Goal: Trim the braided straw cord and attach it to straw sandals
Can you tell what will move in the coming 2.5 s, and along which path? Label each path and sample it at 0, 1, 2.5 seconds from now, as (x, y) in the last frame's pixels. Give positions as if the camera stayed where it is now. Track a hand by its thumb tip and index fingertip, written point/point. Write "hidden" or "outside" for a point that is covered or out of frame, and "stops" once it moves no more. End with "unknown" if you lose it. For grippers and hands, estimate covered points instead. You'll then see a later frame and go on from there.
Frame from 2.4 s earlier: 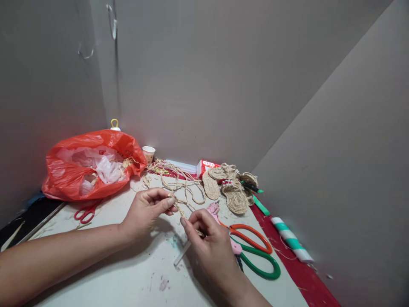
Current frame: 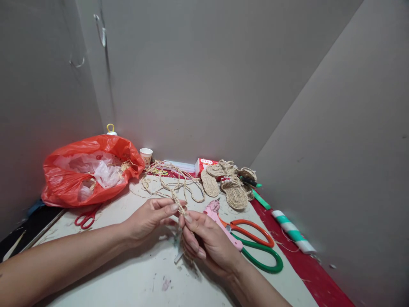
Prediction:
braided straw cord: (180, 213) (183, 238) (179, 241)
right hand: (186, 215)/(182, 228) (182, 218)/(202, 239) (190, 206)/(206, 228)

